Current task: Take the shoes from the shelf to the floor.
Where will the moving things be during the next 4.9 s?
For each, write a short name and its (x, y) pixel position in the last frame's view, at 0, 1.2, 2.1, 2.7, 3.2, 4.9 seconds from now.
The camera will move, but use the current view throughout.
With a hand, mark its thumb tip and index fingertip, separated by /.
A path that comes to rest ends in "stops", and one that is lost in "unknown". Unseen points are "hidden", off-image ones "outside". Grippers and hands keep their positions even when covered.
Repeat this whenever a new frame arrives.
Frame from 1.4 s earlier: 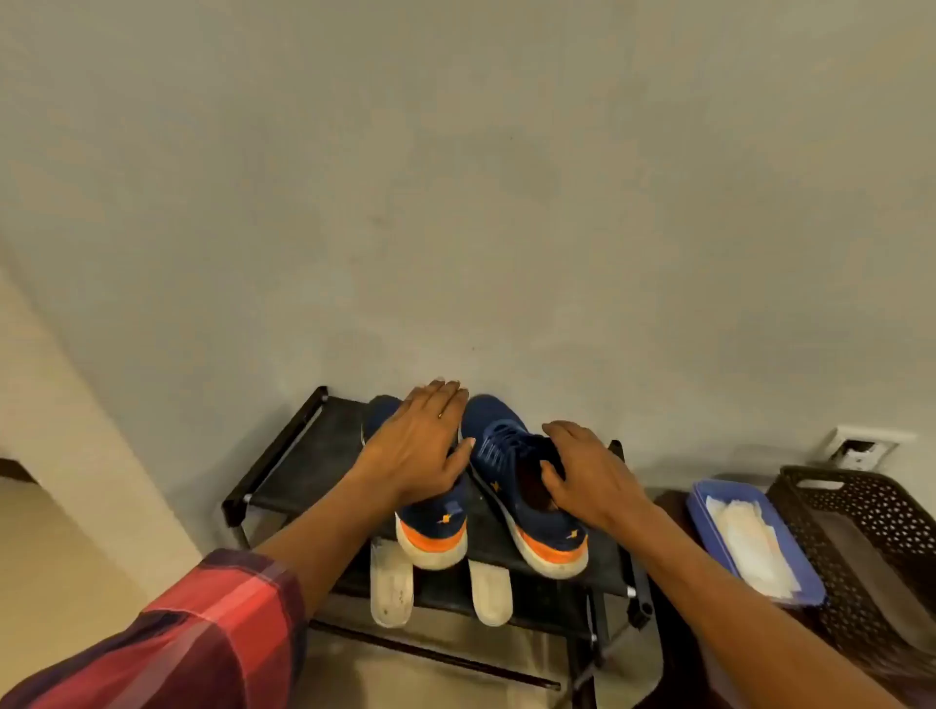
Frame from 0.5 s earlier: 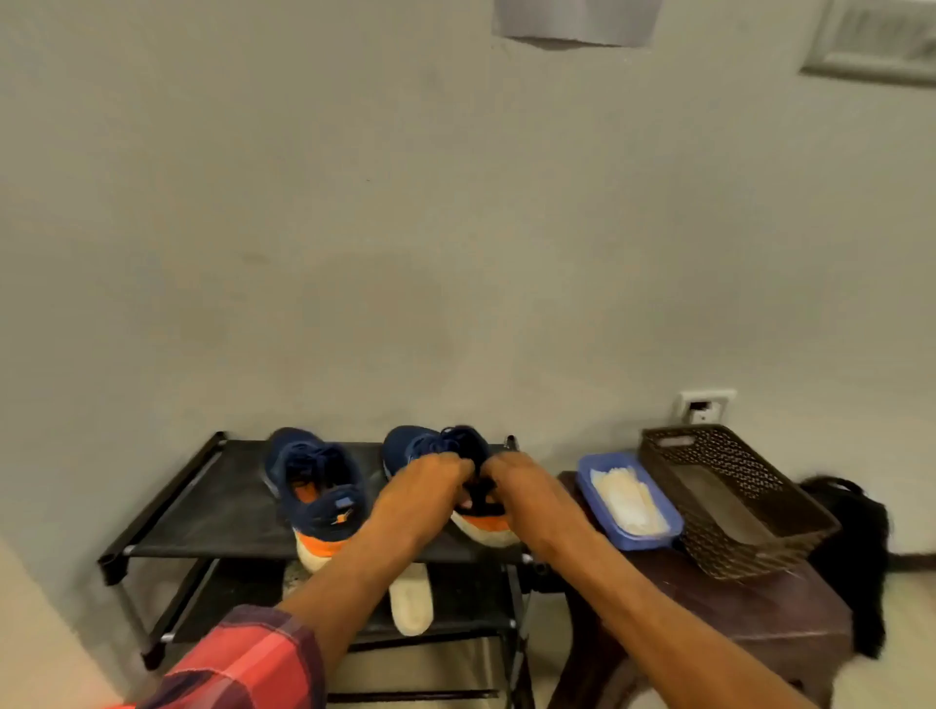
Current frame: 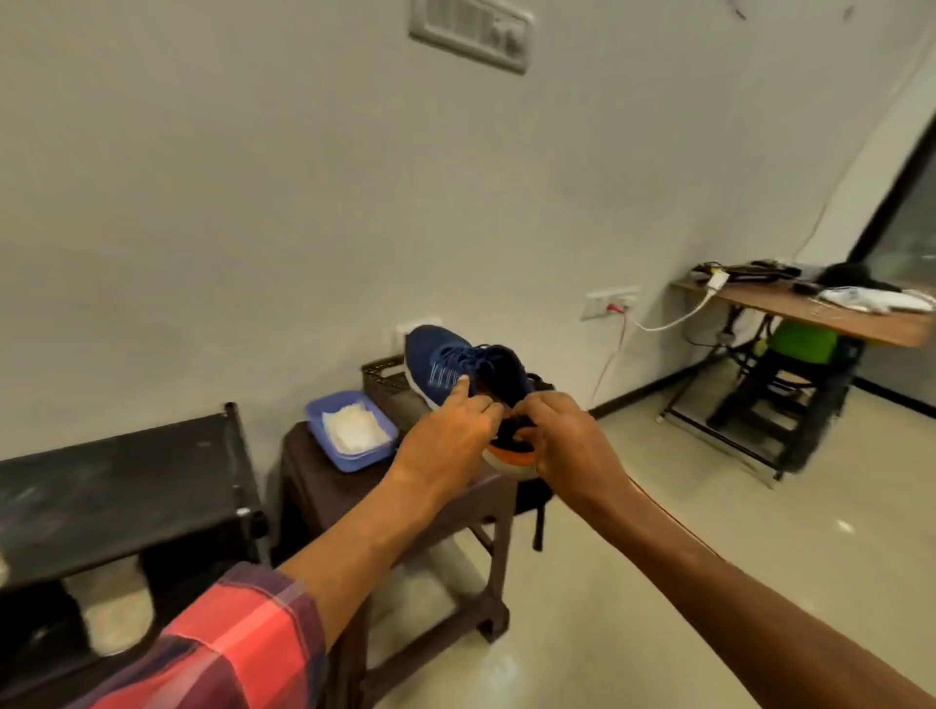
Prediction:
navy sneaker with orange heel: (471, 392) outside hidden hidden hidden outside
left hand: (468, 447)/(491, 422) outside (432, 435)/(448, 410) outside outside outside
right hand: (511, 447)/(511, 417) outside (507, 420)/(507, 405) outside outside outside

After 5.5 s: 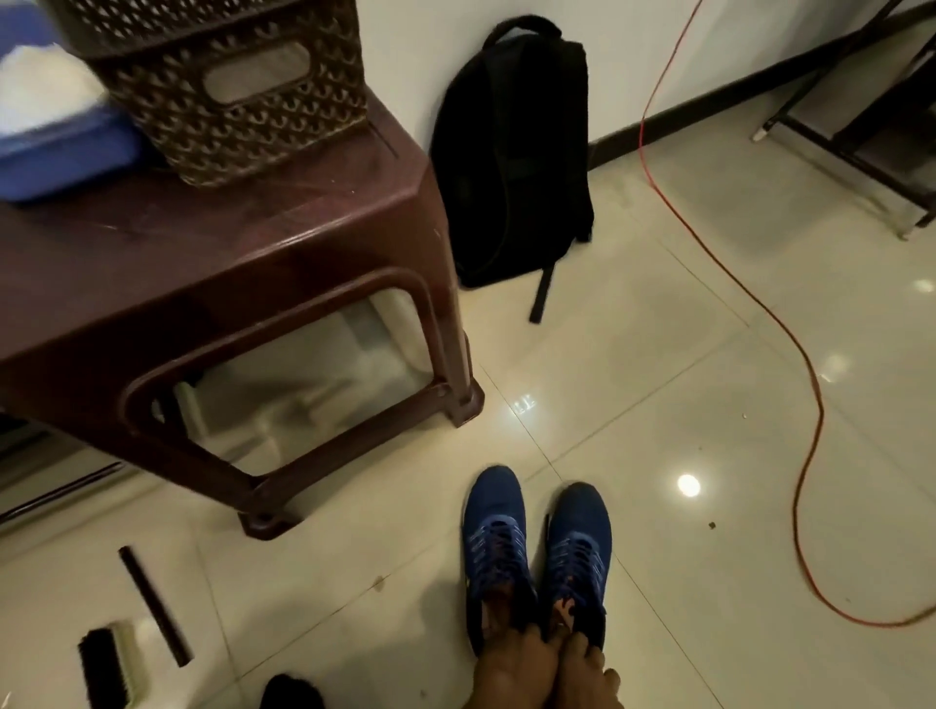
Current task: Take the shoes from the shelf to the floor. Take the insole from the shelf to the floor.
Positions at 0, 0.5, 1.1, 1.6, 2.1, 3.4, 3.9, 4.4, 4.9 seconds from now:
navy sneaker with orange heel: (470, 580) (405, 633) hidden hidden hidden hidden hidden hidden hidden

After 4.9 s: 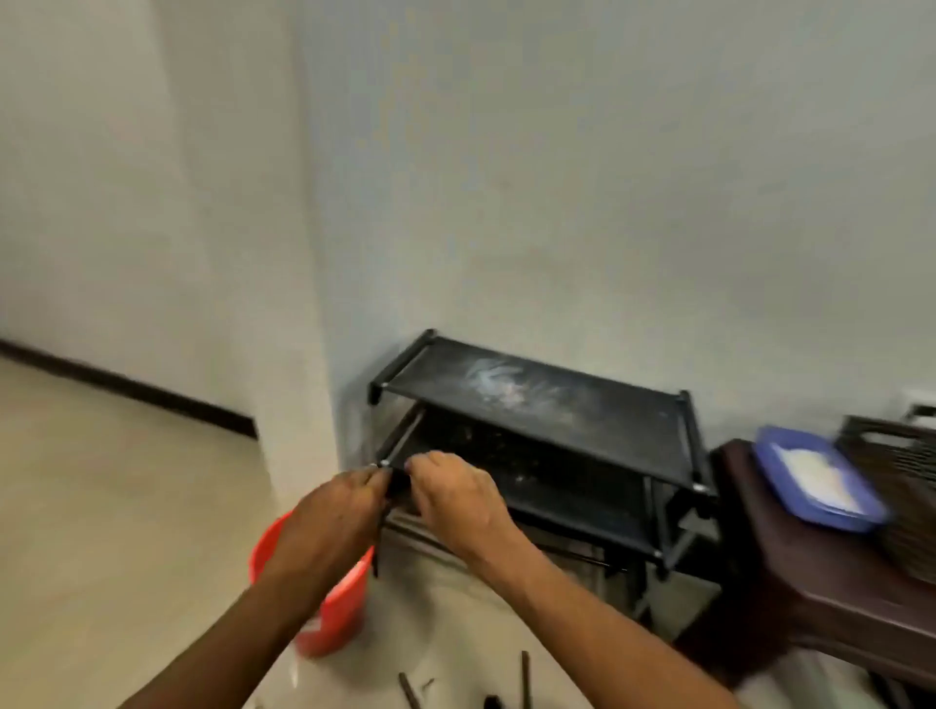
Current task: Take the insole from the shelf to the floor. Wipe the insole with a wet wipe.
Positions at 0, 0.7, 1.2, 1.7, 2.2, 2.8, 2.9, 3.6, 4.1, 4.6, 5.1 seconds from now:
worn white insole with grey toe: hidden hidden hidden hidden hidden hidden hidden outside outside (203, 701) (72, 148)
white wet wipe: (793, 470) (793, 470) (799, 456) (861, 437) (796, 320) (268, 231) (169, 260) (210, 662) outside outside (118, 96)
left hand: (367, 539)/(380, 505) (809, 468)/(808, 475) (783, 469)/(780, 450) (874, 472)/(844, 430) (801, 319)/(774, 319) (215, 200)/(228, 218) (109, 236)/(123, 251) outside outside outside (82, 171)/(106, 108)
right hand: (414, 488)/(413, 481) (849, 468)/(849, 480) (817, 476)/(809, 471) (895, 426)/(882, 434) (847, 278)/(827, 289) (237, 212)/(273, 205) (132, 245)/(170, 229) (200, 666)/(215, 654) outside outside/(243, 708) (91, 83)/(110, 57)

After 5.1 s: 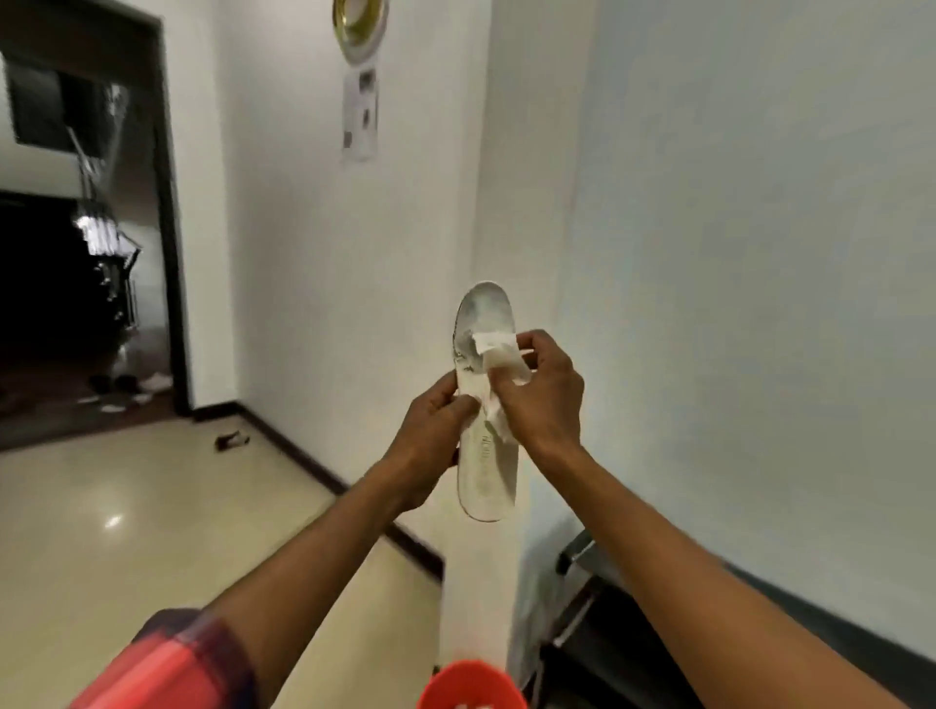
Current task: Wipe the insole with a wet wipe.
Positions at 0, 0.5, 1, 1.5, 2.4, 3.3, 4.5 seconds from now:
worn white insole with grey toe: (486, 402) outside outside outside hidden hidden outside
white wet wipe: (500, 365) outside outside hidden hidden hidden outside
left hand: (476, 406)/(497, 375) outside outside outside unknown
right hand: (493, 362)/(506, 350) outside outside unknown

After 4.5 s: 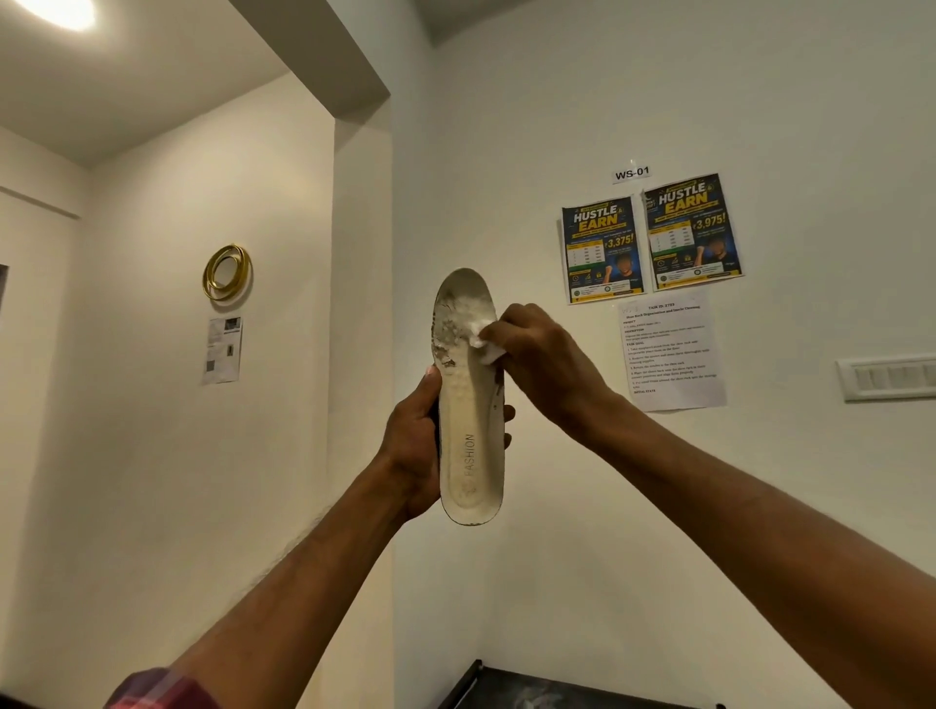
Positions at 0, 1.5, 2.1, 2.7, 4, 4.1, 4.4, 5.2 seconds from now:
worn white insole with grey toe: (468, 398) (480, 389) (498, 390) (468, 395) (452, 382) (452, 381) stops
white wet wipe: (487, 344) (488, 377) (495, 345) (458, 392) (452, 425) (462, 414) (458, 422) (453, 465)
left hand: (433, 365)/(485, 376) (446, 361)/(492, 362) (466, 360)/(508, 365) (433, 370)/(476, 370) (414, 359)/(465, 366) (413, 357)/(466, 362) (411, 352)/(469, 361) (403, 352)/(467, 360)
right hand: (495, 362)/(490, 343) (498, 399)/(488, 375) (495, 363)/(494, 340) (461, 400)/(455, 383) (457, 432)/(449, 418) (462, 420)/(459, 404) (455, 429)/(449, 410) (458, 472)/(448, 457)

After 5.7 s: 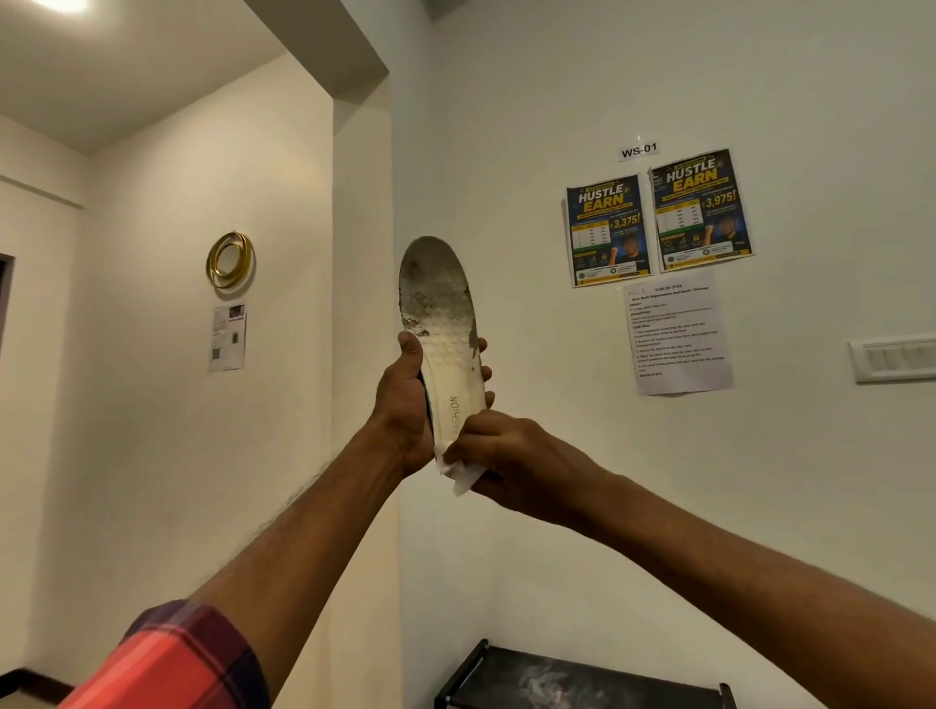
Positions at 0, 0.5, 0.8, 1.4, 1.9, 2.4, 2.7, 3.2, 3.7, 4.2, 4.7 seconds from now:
worn white insole with grey toe: (446, 358) (442, 363) (441, 364) (435, 365) (443, 362) (447, 363) (450, 360) (456, 363) (458, 365) (466, 371) (472, 374)
white wet wipe: (461, 474) (465, 486) (468, 490) (478, 478) (489, 474) (493, 443) (488, 432) (488, 407) (490, 397) (497, 382) (502, 368)
left hand: (399, 334)/(469, 341) (395, 339)/(469, 348) (395, 340)/(467, 348) (391, 343)/(462, 348) (399, 340)/(468, 346) (404, 341)/(473, 347) (406, 339)/(475, 345) (410, 344)/(481, 347) (412, 346)/(477, 350) (424, 350)/(477, 353) (429, 351)/(484, 355)
right hand: (458, 478)/(447, 458) (469, 490)/(452, 471) (472, 499)/(451, 475) (476, 494)/(457, 470) (482, 487)/(468, 463) (492, 461)/(486, 439) (492, 447)/(487, 428) (495, 425)/(492, 406) (492, 408)/(492, 390) (498, 397)/(498, 378) (503, 378)/(502, 363)

